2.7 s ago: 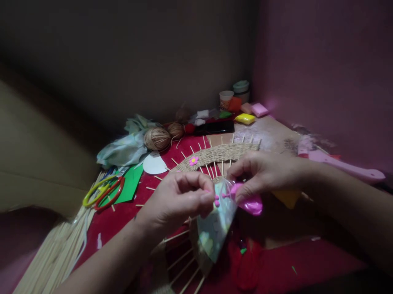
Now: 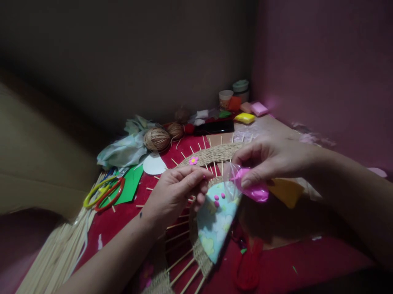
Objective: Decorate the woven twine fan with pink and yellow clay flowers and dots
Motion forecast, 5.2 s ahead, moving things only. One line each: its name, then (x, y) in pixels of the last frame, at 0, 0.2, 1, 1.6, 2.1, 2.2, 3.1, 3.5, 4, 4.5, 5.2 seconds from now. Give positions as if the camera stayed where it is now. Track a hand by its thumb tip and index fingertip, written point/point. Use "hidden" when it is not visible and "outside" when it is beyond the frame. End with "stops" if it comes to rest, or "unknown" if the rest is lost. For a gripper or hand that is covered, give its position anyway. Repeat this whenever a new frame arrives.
bag of pink clay: (253, 188) (253, 187) (251, 186) (250, 197) (245, 199) (244, 199) (250, 212) (251, 214) (250, 205) (250, 202) (266, 209)
small pink clay ball: hidden hidden hidden hidden hidden hidden hidden hidden (216, 191) (201, 183) hidden
left hand: (206, 174)/(212, 178) (216, 185)/(216, 190) (227, 205)/(238, 200) (214, 190)/(218, 188) (219, 197)/(223, 190) (219, 198)/(223, 191) (224, 205)/(228, 202) (230, 210)/(236, 209) (213, 192)/(216, 194) (211, 191)/(204, 174) (213, 184)/(211, 181)
right hand: (239, 189)/(246, 186) (239, 187)/(246, 185) (237, 186)/(246, 184) (236, 200)/(235, 195) (230, 200)/(237, 194) (230, 201)/(237, 195) (237, 220)/(232, 209) (236, 220)/(235, 213) (234, 209)/(233, 203) (236, 206)/(237, 200) (271, 218)/(273, 216)

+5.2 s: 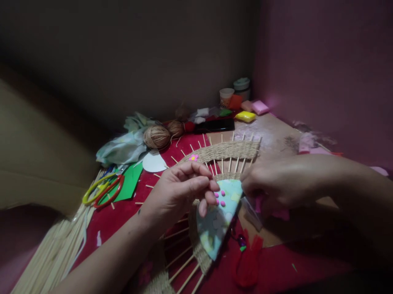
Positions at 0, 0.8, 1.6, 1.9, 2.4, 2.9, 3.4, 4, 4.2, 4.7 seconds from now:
small pink clay ball: hidden hidden hidden hidden hidden hidden hidden hidden (217, 138) (210, 151)
left hand: (212, 181)/(211, 178) (188, 155)/(196, 163) (184, 136)/(188, 143) (208, 141)/(207, 140) (212, 140)/(210, 138) (196, 139)/(199, 134) (199, 146)/(204, 139) (203, 146)/(206, 138) (205, 147)/(207, 139) (203, 147)/(207, 143)
right hand: (271, 216)/(272, 214) (228, 158)/(236, 165) (230, 141)/(237, 151) (206, 135)/(206, 142) (206, 140)/(205, 138) (211, 142)/(215, 138) (213, 144)/(211, 142) (216, 138)/(217, 136) (216, 138)/(218, 137) (211, 152)/(211, 154)

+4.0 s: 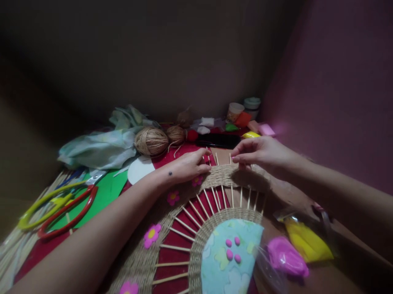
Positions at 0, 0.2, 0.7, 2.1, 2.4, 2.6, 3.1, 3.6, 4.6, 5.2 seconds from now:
small pink clay ball: hidden (233, 163) (220, 174) hidden hidden (219, 176) hidden hidden hidden (220, 176)
left hand: (212, 166)/(214, 154) (213, 167)/(214, 156) (210, 166)/(212, 159) (211, 166)/(214, 160) (212, 166)/(215, 160) (212, 167)/(215, 160) (213, 171)/(215, 170) stops
right hand: (232, 161)/(234, 160) (232, 162)/(234, 161) (221, 175)/(221, 177) (222, 176)/(223, 185) unknown

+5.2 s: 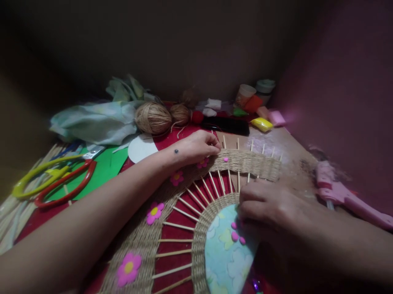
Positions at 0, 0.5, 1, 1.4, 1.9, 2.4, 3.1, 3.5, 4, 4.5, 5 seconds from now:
small pink clay ball: (240, 222) hidden hidden hidden hidden hidden (230, 160) stops
small pink clay ball: (234, 225) (234, 225) (234, 225) (234, 225) (234, 225) (234, 225) (234, 225) (234, 225) (234, 225) (236, 193) (238, 166)
small pink clay ball: (235, 236) (235, 236) (235, 236) (235, 236) (235, 236) (235, 236) (235, 236) (235, 236) (235, 236) (235, 236) (237, 166)
left hand: (220, 152)/(220, 154) (218, 151)/(222, 145) (219, 152)/(221, 147) (219, 151)/(222, 148) (218, 152)/(221, 148) (218, 151)/(221, 148) (219, 152)/(222, 148) (218, 152)/(221, 147) (219, 152)/(222, 149) stops
right hand: (254, 231)/(259, 238) (245, 164)/(244, 167) (232, 159)/(230, 161) (235, 160)/(227, 163) (242, 165)/(226, 167) (239, 166)/(224, 165) (247, 162)/(234, 166) (246, 170)/(229, 169) (253, 171)/(233, 169) (247, 244)/(243, 241) (245, 165)/(243, 170)

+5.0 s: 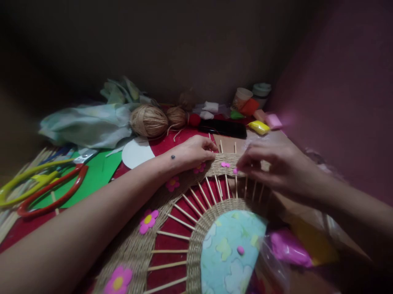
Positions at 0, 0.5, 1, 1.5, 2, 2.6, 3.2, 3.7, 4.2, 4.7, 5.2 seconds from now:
small pink clay ball: (236, 171) (233, 161) (234, 160) (234, 158) (234, 158) (233, 158) hidden hidden (229, 162) stops
small pink clay ball: (234, 171) (231, 162) (231, 160) (228, 158) (231, 159) (230, 160) (215, 146) stops
left hand: (217, 157)/(219, 155) (214, 150)/(214, 143) (235, 162)/(230, 166) (230, 160)/(226, 165) (232, 159)/(227, 165) (236, 163)/(227, 168) (217, 148)/(215, 154) stops
right hand: (242, 171)/(240, 176) (238, 159)/(236, 163) (232, 163)/(238, 159) (231, 159)/(239, 154) (234, 155)/(236, 154) (234, 155)/(237, 153) (235, 156)/(232, 157) (230, 159)/(226, 162) (235, 158)/(228, 162) (232, 165)/(231, 171) (238, 160)/(231, 164)

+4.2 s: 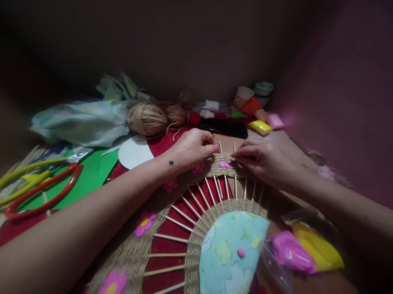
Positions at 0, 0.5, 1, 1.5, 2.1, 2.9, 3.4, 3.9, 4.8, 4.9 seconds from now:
small pink clay ball: (216, 146) (216, 147) (218, 148) (225, 148) (231, 148) (224, 158) (225, 159) stops
small pink clay ball: (241, 252) (241, 252) (241, 252) (241, 252) (241, 252) (241, 252) (241, 252) (241, 252) (241, 252) (237, 231)
left hand: (216, 149)/(216, 154) (215, 150)/(215, 154) (218, 151)/(218, 156) (224, 149)/(223, 151) (218, 137)/(220, 137) (208, 135)/(214, 137) (208, 136)/(214, 138) (208, 137)/(214, 139) (210, 140)/(215, 140) (211, 141)/(215, 141)
right hand: (236, 158)/(229, 162) (233, 165)/(232, 172) (239, 160)/(232, 164) (222, 147)/(232, 157) (230, 152)/(232, 151) (231, 156)/(221, 160) (235, 160)/(223, 163) (234, 164)/(225, 169) (261, 245)/(269, 256) (256, 269)/(262, 285)

